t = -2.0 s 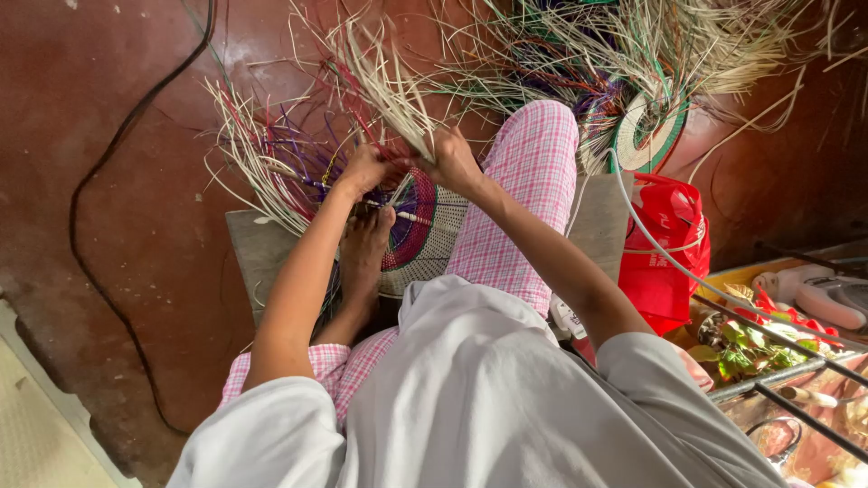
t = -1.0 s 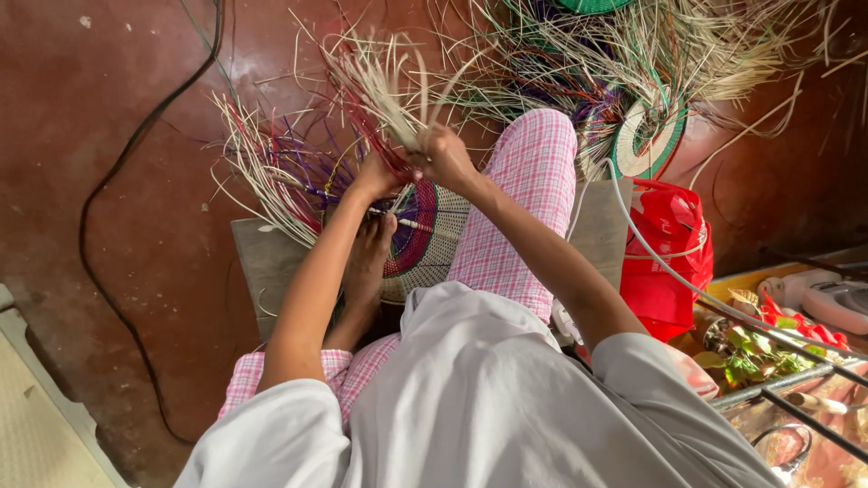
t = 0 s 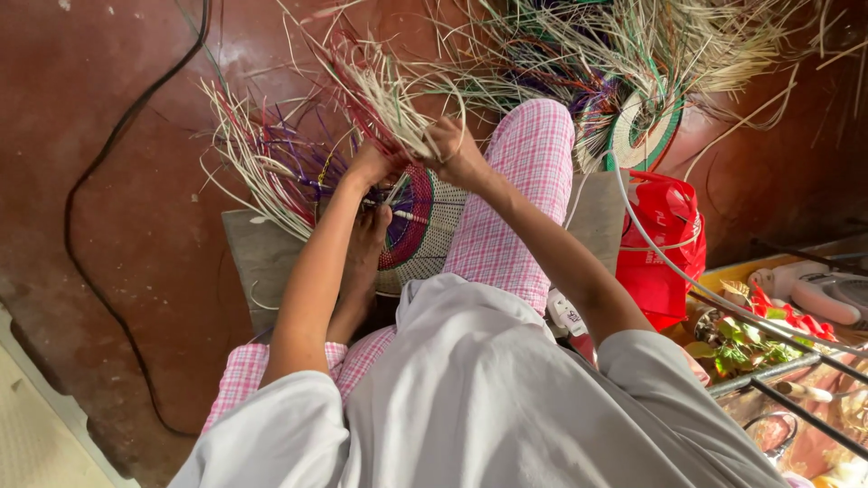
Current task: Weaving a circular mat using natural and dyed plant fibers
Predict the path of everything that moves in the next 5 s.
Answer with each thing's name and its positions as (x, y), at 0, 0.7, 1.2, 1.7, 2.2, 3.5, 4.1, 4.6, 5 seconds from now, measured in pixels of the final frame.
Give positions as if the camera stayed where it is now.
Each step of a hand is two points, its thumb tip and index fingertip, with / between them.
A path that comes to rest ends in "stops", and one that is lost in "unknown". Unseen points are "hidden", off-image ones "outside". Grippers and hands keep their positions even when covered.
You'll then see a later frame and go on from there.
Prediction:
bunch of natural and red plant fibers: (384, 108) (390, 99) (380, 100) (385, 101) (386, 99) (393, 94) (389, 93) (390, 93) (381, 82)
left hand: (412, 154)/(404, 155) (421, 165)/(415, 155) (419, 153)/(413, 146) (425, 154)/(416, 146) (423, 146)/(418, 142) (424, 152)/(415, 135) (420, 134)/(418, 125) (407, 123)/(416, 122) (432, 141)/(422, 119)
right hand: (417, 158)/(425, 154) (422, 137)/(429, 132) (418, 167)/(432, 152) (426, 155)/(430, 150) (422, 149)/(426, 143) (433, 142)/(439, 142) (425, 149)/(436, 146) (429, 145)/(434, 141) (404, 110)/(407, 106)

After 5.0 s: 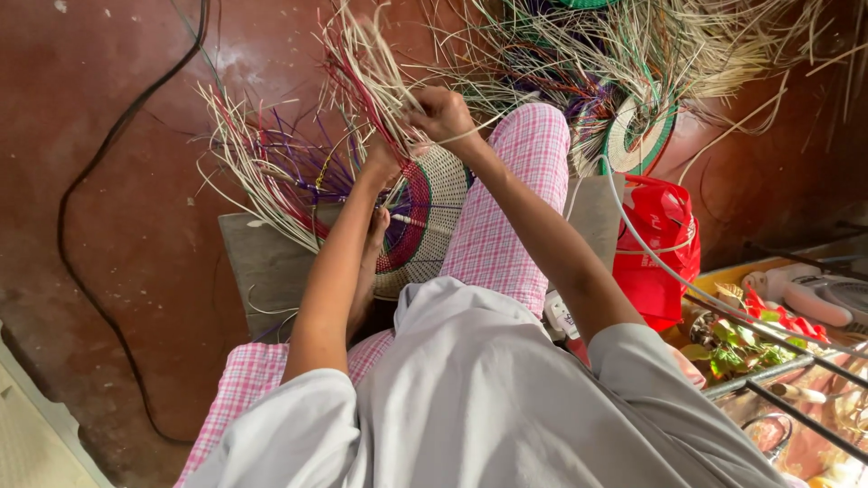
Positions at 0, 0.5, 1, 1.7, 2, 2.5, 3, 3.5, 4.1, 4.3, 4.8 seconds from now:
bunch of natural and red plant fibers: (380, 88) (384, 101) (386, 96) (380, 92) (378, 97) (387, 96) (383, 96) (391, 93) (393, 88) (394, 86) (399, 63)
left hand: (431, 147)/(420, 124) (425, 137)/(420, 121) (435, 141)/(424, 122) (440, 138)/(420, 112) (437, 130)/(416, 120) (425, 135)/(418, 134) (421, 126)/(426, 124) (422, 136)/(425, 132) (405, 142)/(398, 124) (419, 122)/(427, 132) (426, 97)/(405, 117)
right hand: (403, 116)/(406, 113) (424, 132)/(432, 131) (429, 125)/(440, 117) (412, 127)/(417, 125) (431, 145)/(439, 145) (445, 124)/(440, 118) (425, 110)/(428, 112) (437, 149)/(442, 148) (434, 120)/(429, 118) (432, 105)/(434, 113) (421, 111)/(423, 64)

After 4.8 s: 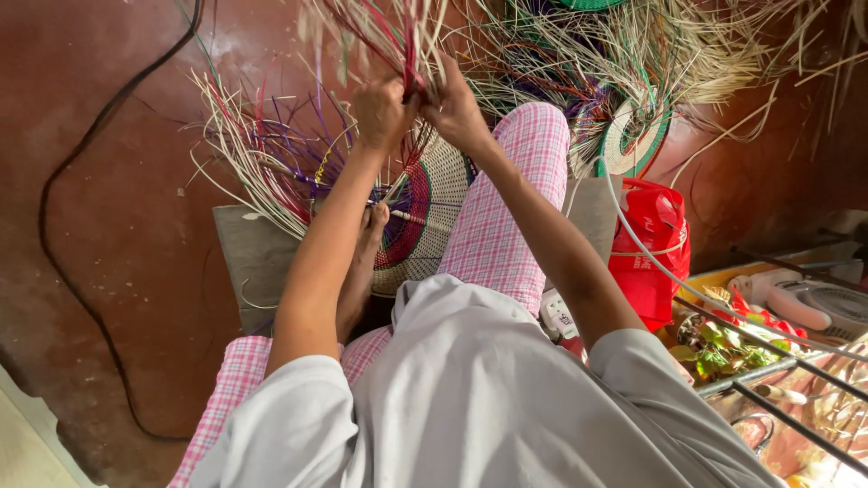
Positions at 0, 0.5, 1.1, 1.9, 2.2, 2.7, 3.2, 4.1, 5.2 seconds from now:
bunch of natural and red plant fibers: (407, 47) (402, 68) (388, 89) (405, 67) (388, 68) stops
left hand: (427, 88)/(405, 108) (367, 31)/(365, 32) outside (436, 135)/(453, 113) (424, 116)/(418, 126) (446, 115)/(439, 108) (431, 87)/(429, 110) (433, 105)/(425, 106) (423, 98)/(426, 112)
right hand: (422, 103)/(425, 54) (484, 143)/(491, 145) (596, 337)/(568, 321) (442, 104)/(436, 118) (441, 109)/(443, 107) (467, 105)/(446, 107) (444, 125)/(446, 129) (429, 144)/(434, 118) (478, 86)/(471, 86)

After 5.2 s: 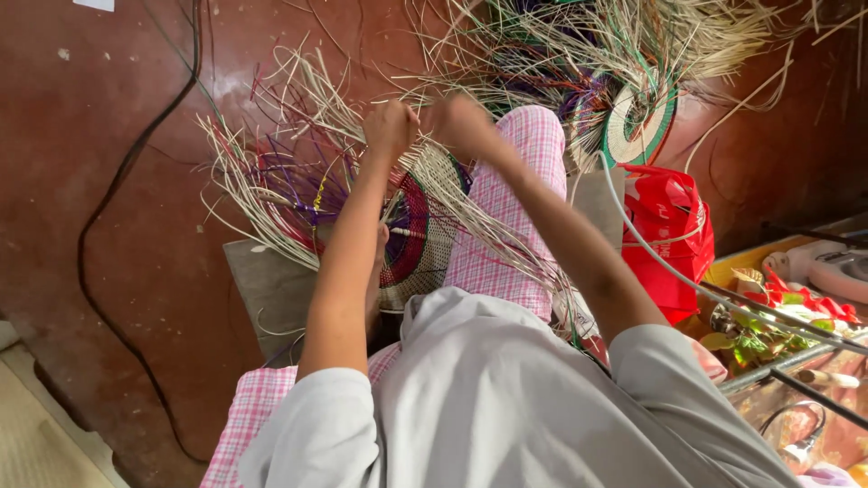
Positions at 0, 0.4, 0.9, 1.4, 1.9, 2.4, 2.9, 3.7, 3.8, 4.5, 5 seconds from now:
bunch of natural and red plant fibers: (328, 108) (328, 108) (328, 108) (337, 137) (350, 136) (354, 131) (365, 136) (358, 136) (358, 128) (372, 127) (370, 133)
left hand: (406, 117)/(410, 129) (410, 136)/(410, 137) (356, 216)/(362, 225) (330, 240)/(331, 252) (365, 205)/(362, 208) (393, 225)/(389, 232) (324, 274)/(319, 284) (372, 212)/(374, 225) (383, 219)/(387, 213) (341, 92)/(348, 98) (381, 177)/(375, 179)
right hand: (456, 99)/(449, 100) (428, 138)/(414, 135) (417, 146)/(419, 146) (399, 135)/(388, 123) (390, 193)/(392, 189) (378, 180)/(377, 176) (392, 230)/(373, 218) (384, 174)/(383, 177) (382, 175)/(382, 177) (418, 149)/(416, 147) (409, 223)/(408, 208)

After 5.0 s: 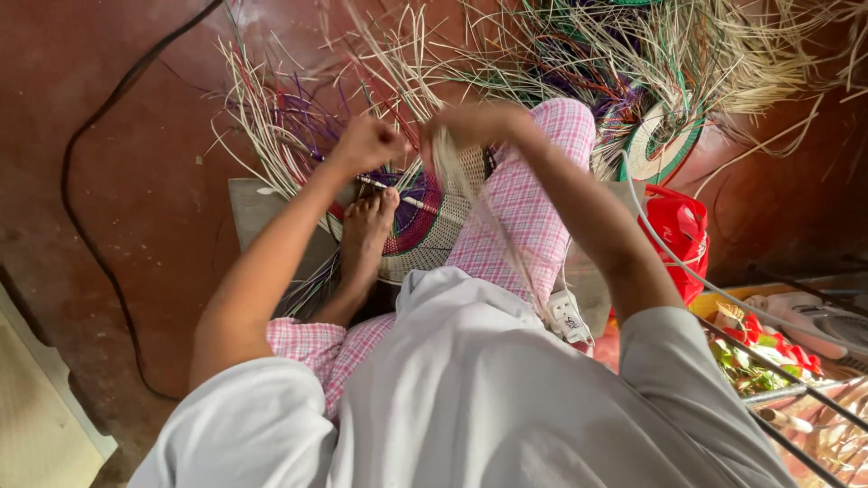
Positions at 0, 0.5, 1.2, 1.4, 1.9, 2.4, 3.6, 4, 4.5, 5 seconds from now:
bunch of natural and red plant fibers: (411, 92) (399, 80) (388, 76) (393, 81) (395, 81) (395, 87) (407, 79) (396, 80) (405, 77) (404, 84)
left hand: (412, 141)/(404, 142) (422, 145)/(416, 147) (425, 151)/(417, 145) (423, 145)/(417, 142) (425, 141)/(418, 139) (426, 138)/(423, 135) (444, 141)/(434, 132) (438, 136)/(434, 123) (461, 139)/(438, 107) (457, 134)/(434, 109)
right hand: (431, 194)/(432, 178) (422, 161)/(429, 142) (415, 130)/(427, 124) (422, 144)/(437, 141) (421, 136)/(426, 130) (426, 139)/(429, 129) (430, 126)/(438, 120) (438, 145)/(447, 140) (442, 137)/(456, 134) (443, 132)/(452, 129)

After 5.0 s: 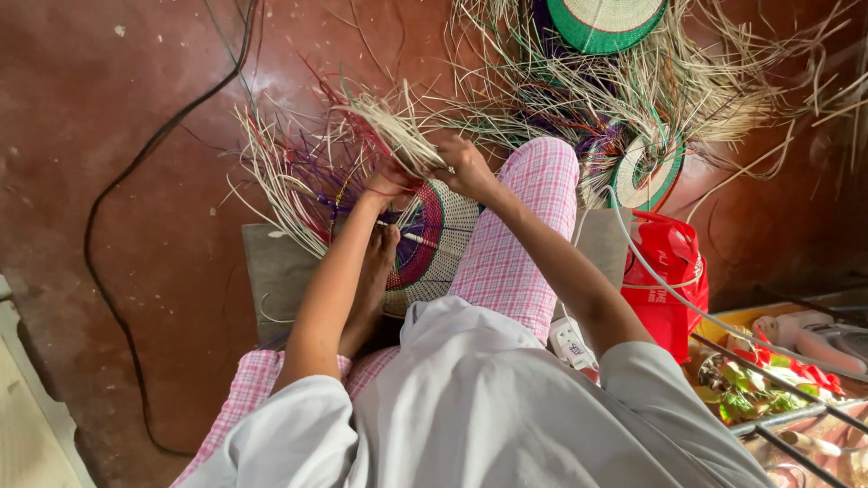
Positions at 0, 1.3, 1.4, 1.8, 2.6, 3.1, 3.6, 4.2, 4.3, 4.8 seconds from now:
left hand: (445, 174)/(423, 153) (440, 165)/(423, 155) (440, 164)/(423, 155) (436, 163)/(422, 156) (432, 161)/(423, 157) (429, 157)/(422, 155) (425, 156)/(422, 155) (421, 159)/(421, 157) stops
right hand: (429, 173)/(438, 169) (436, 158)/(441, 157) (426, 159)/(429, 156) (437, 161)/(446, 160) (426, 157)/(431, 151) (427, 153)/(432, 152) (425, 152)/(427, 148) (441, 149)/(446, 156) (439, 146)/(445, 151) (432, 154)/(439, 148)

